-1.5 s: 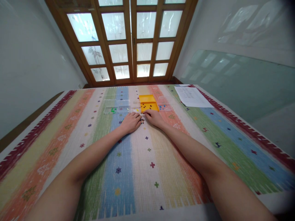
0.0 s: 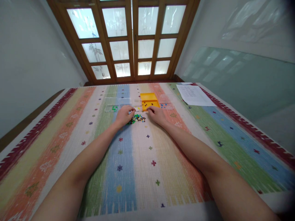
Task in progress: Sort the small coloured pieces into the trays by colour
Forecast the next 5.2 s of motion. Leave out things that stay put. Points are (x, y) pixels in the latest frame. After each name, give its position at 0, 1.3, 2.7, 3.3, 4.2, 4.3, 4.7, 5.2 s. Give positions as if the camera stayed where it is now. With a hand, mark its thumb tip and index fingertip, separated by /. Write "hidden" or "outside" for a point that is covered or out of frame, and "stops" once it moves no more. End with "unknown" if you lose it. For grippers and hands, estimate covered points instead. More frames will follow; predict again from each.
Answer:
left hand: (134, 111)/(135, 112) (146, 117)/(145, 118) (109, 107)/(109, 108) (113, 108)/(114, 109) (125, 115)/(126, 116) stops
right hand: (149, 110)/(146, 110) (149, 109)/(147, 110) (145, 115)/(143, 116) (144, 118)/(143, 118) (144, 107)/(143, 108) (143, 106)/(142, 106) (140, 105)/(140, 106) (141, 110)/(140, 110)

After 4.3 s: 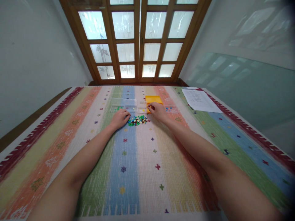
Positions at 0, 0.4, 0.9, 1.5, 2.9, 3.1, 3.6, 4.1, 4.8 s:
left hand: (130, 116)/(131, 117) (129, 116)/(130, 117) (131, 117)/(132, 117) (132, 119)/(133, 119) (136, 116)/(137, 116) (137, 116)/(136, 117) (136, 117)/(137, 117) (136, 117)/(137, 118) (115, 107)/(116, 106)
right hand: (149, 108)/(148, 109) (146, 107)/(146, 108) (147, 112)/(146, 112) (146, 115)/(145, 116) stops

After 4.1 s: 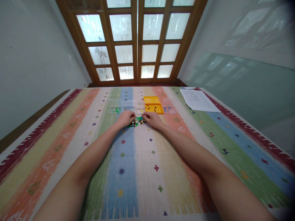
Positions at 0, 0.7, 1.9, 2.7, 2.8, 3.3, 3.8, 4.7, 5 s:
small green piece: hidden hidden hidden hidden hidden hidden hidden (123, 114) (116, 109)
left hand: (134, 118)/(135, 119) (113, 108)/(114, 107) (127, 122)/(129, 123) (121, 113)/(122, 112) (118, 111)/(119, 110) (113, 110)/(115, 109) (118, 112)/(119, 111) (123, 115)/(123, 115) (115, 111)/(116, 110)

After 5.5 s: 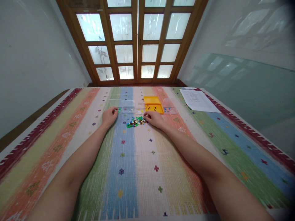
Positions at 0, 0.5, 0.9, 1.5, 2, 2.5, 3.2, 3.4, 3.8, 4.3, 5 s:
small blue piece: hidden hidden hidden hidden (144, 113) (162, 103) hidden hidden hidden hidden hidden
left hand: (117, 111)/(118, 111) (125, 116)/(126, 116) (125, 116)/(126, 116) (125, 116)/(127, 116) (125, 116)/(126, 116) (125, 117)/(127, 117) (126, 117)/(127, 117) (126, 117)/(127, 118) (127, 120)/(129, 119) stops
right hand: (145, 117)/(144, 117) (144, 119)/(144, 119) (143, 118)/(144, 118) (144, 118)/(143, 118) (146, 115)/(143, 114) (162, 104)/(161, 104) (169, 104)/(167, 104) (167, 104)/(165, 104) (154, 109)/(152, 110) (147, 115)/(146, 117) (150, 113)/(149, 115)

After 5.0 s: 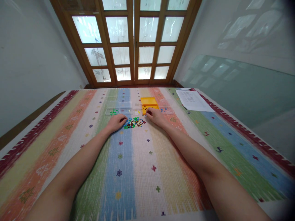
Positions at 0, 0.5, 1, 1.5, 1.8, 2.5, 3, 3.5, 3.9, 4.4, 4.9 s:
small dark piece: hidden hidden hidden hidden hidden hidden (143, 120) (149, 111) hidden hidden hidden
right hand: (147, 114)/(146, 115) (147, 116)/(147, 117) (146, 118)/(145, 118) (150, 113)/(148, 113) (163, 106)/(162, 107) (146, 120)/(145, 120) (145, 121)/(144, 122) (150, 112)/(149, 113) (154, 109)/(153, 110) (144, 119)/(142, 120) (147, 115)/(146, 116)

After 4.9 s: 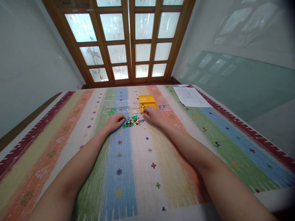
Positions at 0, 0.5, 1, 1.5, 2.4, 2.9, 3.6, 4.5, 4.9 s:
left hand: (125, 120)/(126, 121) (125, 120)/(126, 121) (125, 119)/(126, 121) (125, 119)/(126, 121) (127, 121)/(128, 118) (134, 127)/(132, 118) (132, 122)/(131, 118) (131, 121)/(133, 118) (133, 122)/(134, 116)
right hand: (145, 113)/(145, 114) (161, 104)/(159, 103) (142, 121)/(140, 121) (142, 120)/(140, 121) (164, 100)/(165, 105) (137, 126)/(140, 119) (137, 122)/(138, 116) (140, 118)/(138, 118) (140, 118)/(139, 117)

